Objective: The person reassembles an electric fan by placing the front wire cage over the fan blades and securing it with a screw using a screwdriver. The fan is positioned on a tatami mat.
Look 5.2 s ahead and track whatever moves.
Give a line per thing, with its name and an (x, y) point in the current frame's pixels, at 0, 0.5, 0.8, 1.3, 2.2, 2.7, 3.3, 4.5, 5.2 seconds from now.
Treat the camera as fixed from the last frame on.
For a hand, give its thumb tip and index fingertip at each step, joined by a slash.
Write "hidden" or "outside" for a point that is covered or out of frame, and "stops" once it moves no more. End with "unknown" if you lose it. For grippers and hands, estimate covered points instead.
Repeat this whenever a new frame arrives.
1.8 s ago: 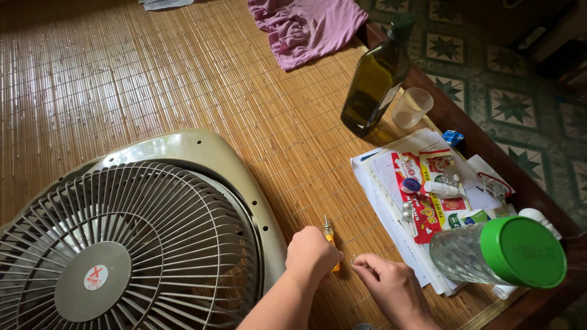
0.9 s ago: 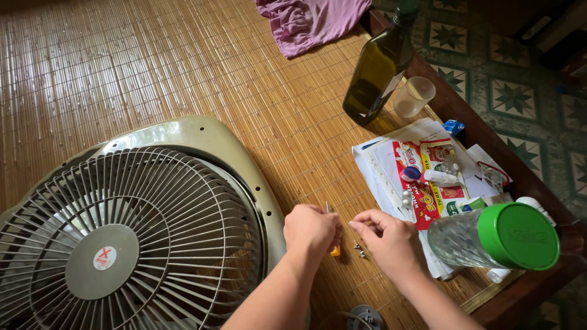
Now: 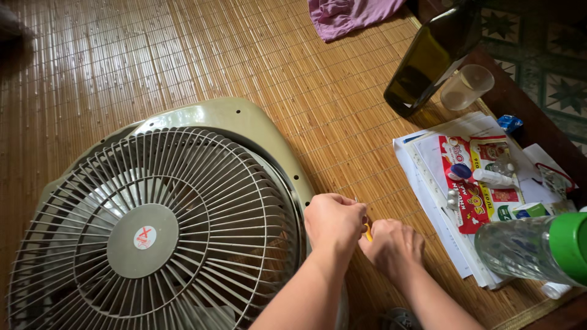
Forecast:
yellow-handled screwdriver: (368, 231) (394, 237) (475, 239) hidden hidden hidden hidden hidden hidden
left hand: (360, 205)/(359, 212) (355, 197)/(354, 209) (356, 194)/(361, 206) unknown
right hand: (357, 234)/(378, 243) (382, 234)/(394, 238) (410, 220)/(420, 229) (541, 140)/(505, 145) unknown

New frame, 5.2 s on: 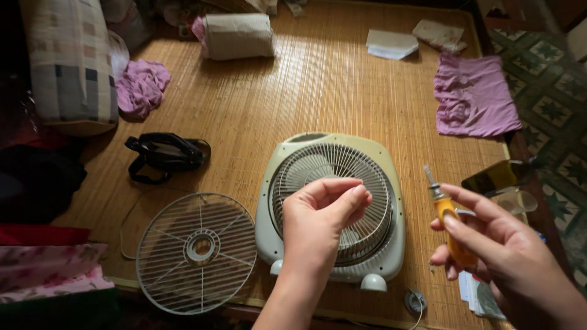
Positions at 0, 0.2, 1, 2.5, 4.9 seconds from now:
yellow-handled screwdriver: (448, 215) (435, 213) (383, 238) (346, 296) (353, 288)
left hand: (358, 187)/(360, 182) (346, 192)/(347, 188) (323, 222)/(325, 221) (318, 271)/(317, 266) (313, 263)/(310, 262)
right hand: (456, 223)/(449, 196) (441, 220)/(438, 195) (382, 239)/(380, 224) (344, 298)/(339, 291) (337, 281)/(336, 282)

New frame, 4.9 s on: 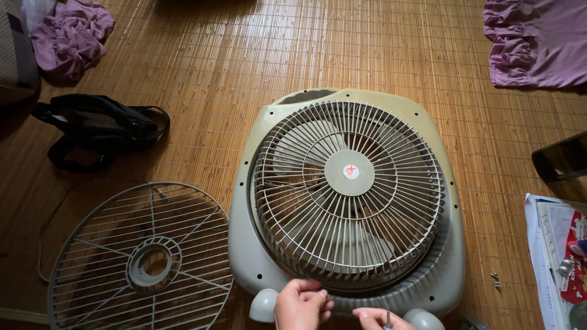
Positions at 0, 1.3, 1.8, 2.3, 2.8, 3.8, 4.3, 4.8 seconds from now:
yellow-handled screwdriver: (388, 324) (365, 312) (363, 312) (362, 315) (362, 312) (364, 310) (366, 301) (368, 301)
left hand: (323, 291)/(318, 286) (332, 298)/(327, 292) (333, 300)/(330, 296) (329, 301)/(330, 300) (330, 295)/(332, 298) (322, 290)/(322, 291) (323, 287)/(317, 291) (326, 287)/(315, 293)
right hand: (360, 311)/(359, 312) (340, 301)/(345, 296) (339, 302)/(344, 298) (339, 304)/(344, 301) (340, 301)/(344, 297) (343, 307)/(334, 295) (348, 305)/(339, 294) (349, 306)/(343, 296)

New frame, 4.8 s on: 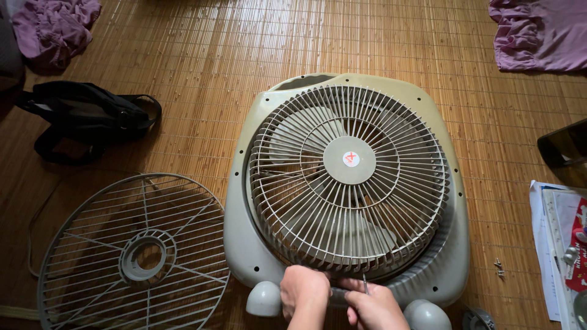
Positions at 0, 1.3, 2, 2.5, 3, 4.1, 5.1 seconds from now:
yellow-handled screwdriver: (367, 290) (357, 295) (357, 295) (368, 297) (370, 298) (364, 279) (345, 275)
left hand: (325, 276)/(313, 283) (323, 276)/(315, 278) (324, 275)/(316, 274) (324, 278)/(316, 279) (322, 277)/(316, 278) (295, 214)/(276, 220) (316, 233)/(302, 196)
right hand: (348, 295)/(341, 285) (339, 299)/(331, 278) (337, 297)/(332, 277) (351, 298)/(345, 285) (351, 298)/(346, 286) (364, 289)/(363, 267) (356, 285)/(349, 268)

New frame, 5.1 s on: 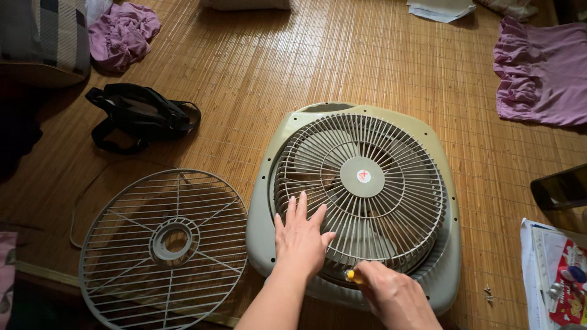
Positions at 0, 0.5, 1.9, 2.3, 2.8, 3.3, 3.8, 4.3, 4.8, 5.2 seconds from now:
left hand: (332, 235)/(322, 203) (326, 238)/(322, 206) (308, 229)/(320, 208) (310, 229)/(319, 209) stops

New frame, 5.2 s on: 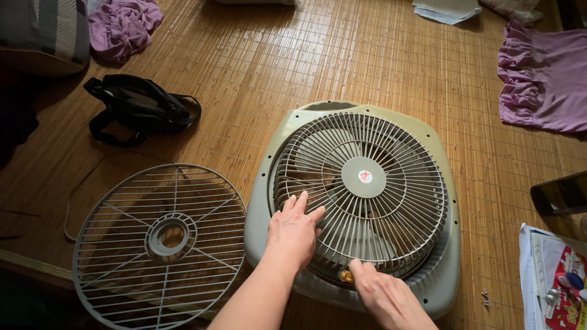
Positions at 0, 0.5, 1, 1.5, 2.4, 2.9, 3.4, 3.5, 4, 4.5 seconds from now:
yellow-handled screwdriver: (346, 275) (344, 275) (346, 280) (348, 277) (340, 273) (339, 272) (338, 270) (339, 270) (353, 280) (356, 283)
right hand: (367, 280)/(363, 276) (346, 278)/(358, 275) (351, 278)/(365, 275) (346, 280)/(355, 272) (347, 276)/(355, 272) (336, 268)/(353, 265) (350, 269)/(351, 255) (353, 271)/(351, 254) (354, 288)/(369, 274) (353, 285)/(373, 282)

